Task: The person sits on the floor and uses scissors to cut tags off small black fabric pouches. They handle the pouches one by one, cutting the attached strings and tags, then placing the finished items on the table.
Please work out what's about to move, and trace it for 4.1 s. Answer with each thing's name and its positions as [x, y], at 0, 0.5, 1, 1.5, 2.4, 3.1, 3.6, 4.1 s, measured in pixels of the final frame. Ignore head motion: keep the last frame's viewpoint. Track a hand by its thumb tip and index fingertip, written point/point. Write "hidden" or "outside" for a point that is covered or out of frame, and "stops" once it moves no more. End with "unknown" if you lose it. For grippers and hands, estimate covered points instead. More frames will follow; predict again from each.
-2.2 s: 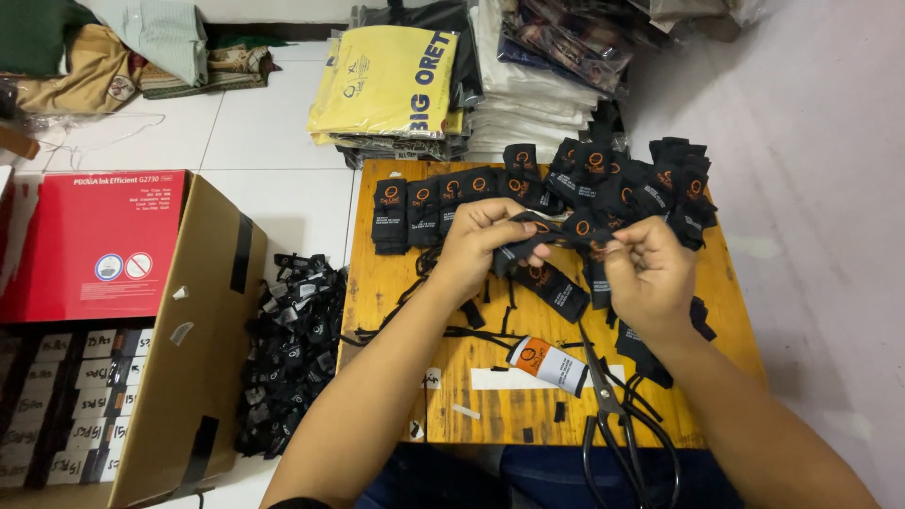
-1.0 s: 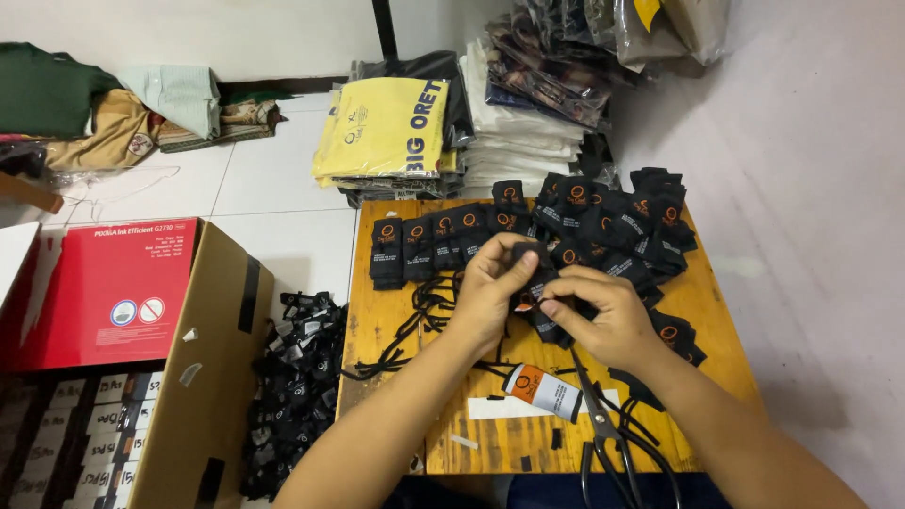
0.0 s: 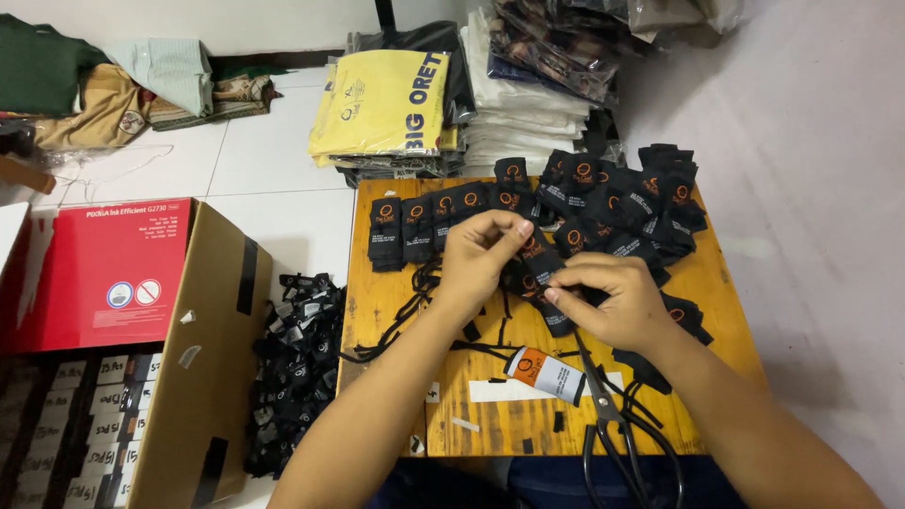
stack of black fabric labels: [543, 260] [545, 250] [569, 270] [566, 273] [560, 261] [550, 265] [545, 267] [503, 227]
left hand: [528, 224]/[529, 223] [543, 231]/[551, 216] [558, 258]/[561, 234] [550, 252]/[556, 236] [539, 247]/[543, 204] [532, 228]/[581, 223] [492, 209]/[573, 208] [482, 197]/[526, 187]
right hand: [552, 286]/[547, 288] [558, 284]/[555, 282] [573, 256]/[579, 251] [568, 258]/[581, 230] [563, 277]/[576, 225] [558, 281]/[572, 241] [558, 286]/[573, 246] [530, 325]/[544, 285]

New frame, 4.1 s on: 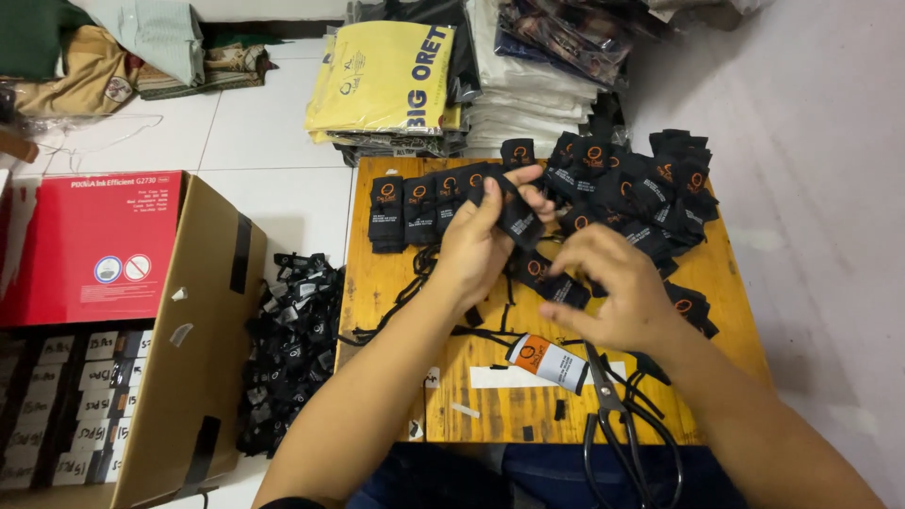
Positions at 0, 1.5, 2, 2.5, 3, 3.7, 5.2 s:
stack of black fabric labels: [512, 209] [565, 259] [567, 258] [568, 258] [534, 242] [519, 234] [498, 228]
black fabric label: [552, 281] [582, 272] hidden hidden hidden hidden hidden
bunch of black fabric labels: [665, 332] [665, 332] [665, 332] [665, 332] [665, 332] [665, 326] [551, 306]
left hand: [491, 177]/[537, 167] [583, 254]/[604, 226] [593, 276]/[606, 228] [589, 264]/[610, 224] [526, 208]/[564, 214] [518, 217]/[555, 214] [480, 193]/[530, 199]
right hand: [536, 311]/[552, 271] [568, 251]/[582, 234] [573, 259]/[602, 227] [578, 260]/[609, 230] [545, 271]/[550, 261] [645, 288]/[679, 280] [568, 262]/[553, 267]

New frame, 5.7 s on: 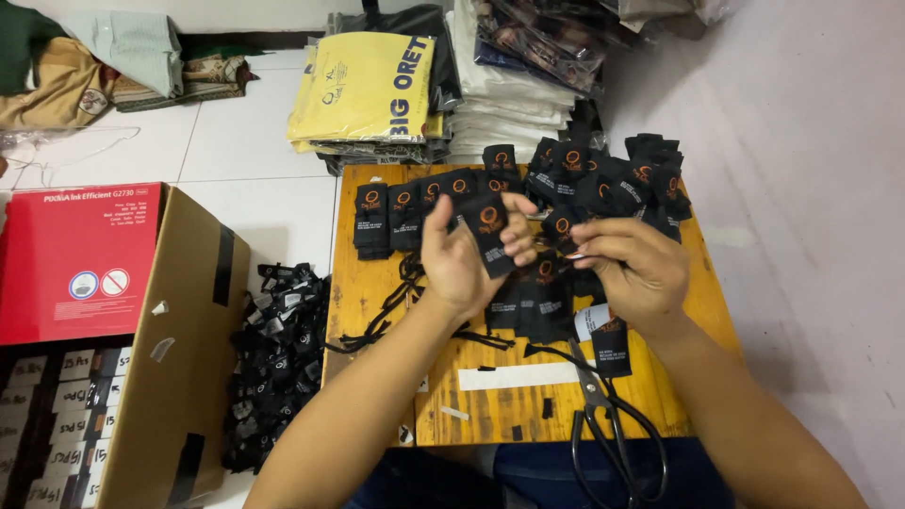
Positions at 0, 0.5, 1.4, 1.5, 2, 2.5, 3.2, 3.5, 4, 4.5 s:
stack of black fabric labels: [492, 235] [535, 253] [552, 260] [551, 260] [552, 261] [534, 254] [491, 230] [497, 236] [537, 259] [502, 225]
black fabric label: hidden hidden hidden hidden hidden hidden hidden [560, 282] [600, 263] [576, 268]
left hand: [439, 198]/[532, 203] [514, 234]/[566, 228] [576, 250]/[599, 246] [577, 256]/[598, 250] [570, 253]/[599, 247] [525, 220]/[560, 225] [475, 194]/[524, 203] [486, 198]/[536, 211] [564, 282]/[562, 264] [511, 217]/[549, 214]
right hand: [565, 249]/[573, 255] [573, 251]/[581, 228] [570, 246]/[594, 218] [571, 245]/[595, 220] [570, 242]/[593, 224] [540, 261]/[561, 229] [559, 279]/[553, 252] [559, 263]/[555, 257] [615, 231]/[618, 220] [592, 250]/[609, 223]

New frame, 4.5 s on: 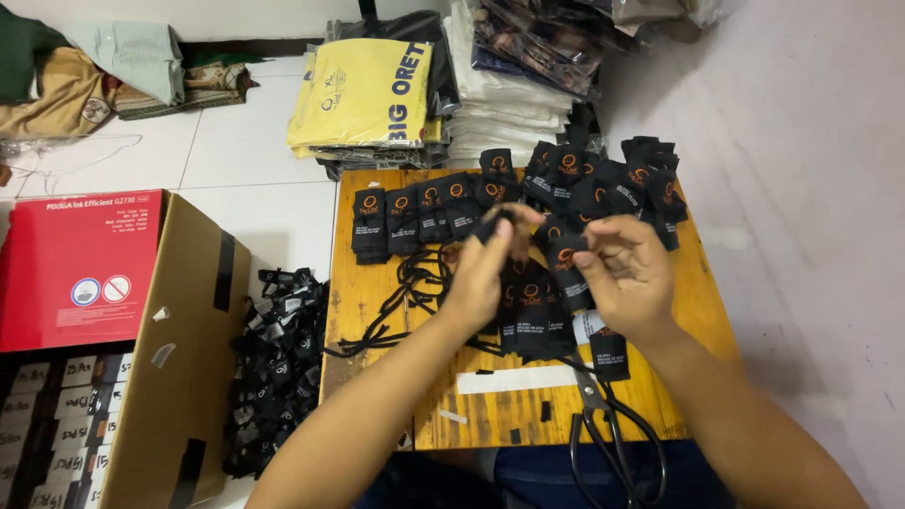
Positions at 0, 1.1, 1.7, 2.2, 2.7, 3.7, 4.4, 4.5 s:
stack of black fabric labels: [495, 229] [540, 262] [476, 224] [485, 228] [507, 238] [464, 218] [528, 248] [530, 248]
black fabric label: hidden hidden hidden hidden [546, 262] [576, 262] [553, 279] [552, 279]
left hand: [503, 221]/[542, 218] [555, 270]/[567, 236] [492, 210]/[509, 210] [496, 208]/[520, 203] [536, 227]/[545, 229] [462, 194]/[506, 198] [530, 227]/[573, 209] [533, 228]/[577, 211]
right hand: [585, 254]/[601, 227] [561, 249]/[567, 236] [536, 272]/[546, 252] [540, 279]/[530, 269] [556, 252]/[551, 243] [584, 251]/[590, 259] [552, 258]/[555, 252] [549, 261]/[553, 243]

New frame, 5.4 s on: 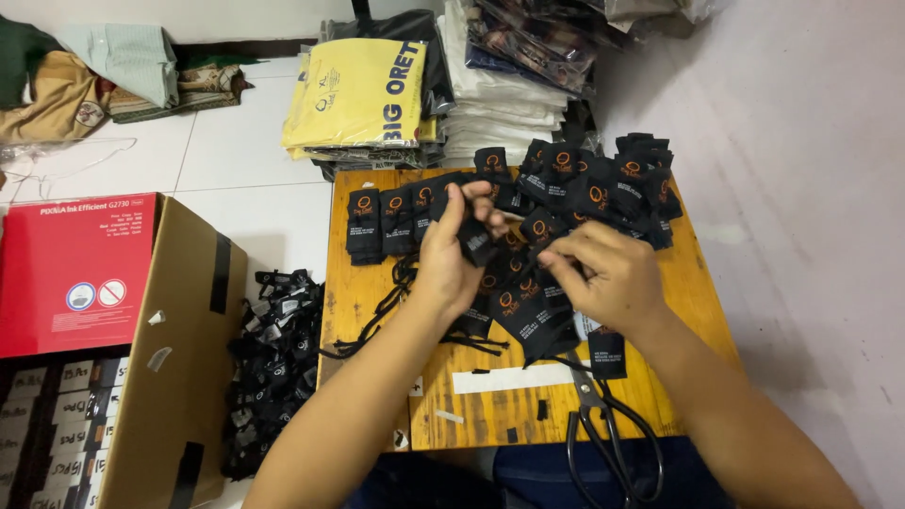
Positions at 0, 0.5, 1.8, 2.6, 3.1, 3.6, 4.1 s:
stack of black fabric labels: [467, 229] [469, 232] [515, 249] [535, 255] [526, 259] [513, 269] [514, 274]
black-handled scissors: [590, 399] [590, 399] [590, 399] [590, 399] [590, 399] [593, 403] [617, 412]
black fabric label: hidden hidden [547, 262] [558, 291] hidden hidden hidden
left hand: [453, 187]/[487, 187] [469, 194]/[496, 192] [567, 284]/[563, 243] [547, 245]/[572, 248] [521, 205]/[545, 218] [542, 258]/[553, 270] [542, 265]/[555, 288]
right hand: [545, 250]/[550, 251] [547, 275]/[531, 249] [538, 261]/[543, 253] [545, 255]/[568, 242] [548, 252]/[569, 243] [582, 449]/[610, 408] [659, 489]/[671, 384]

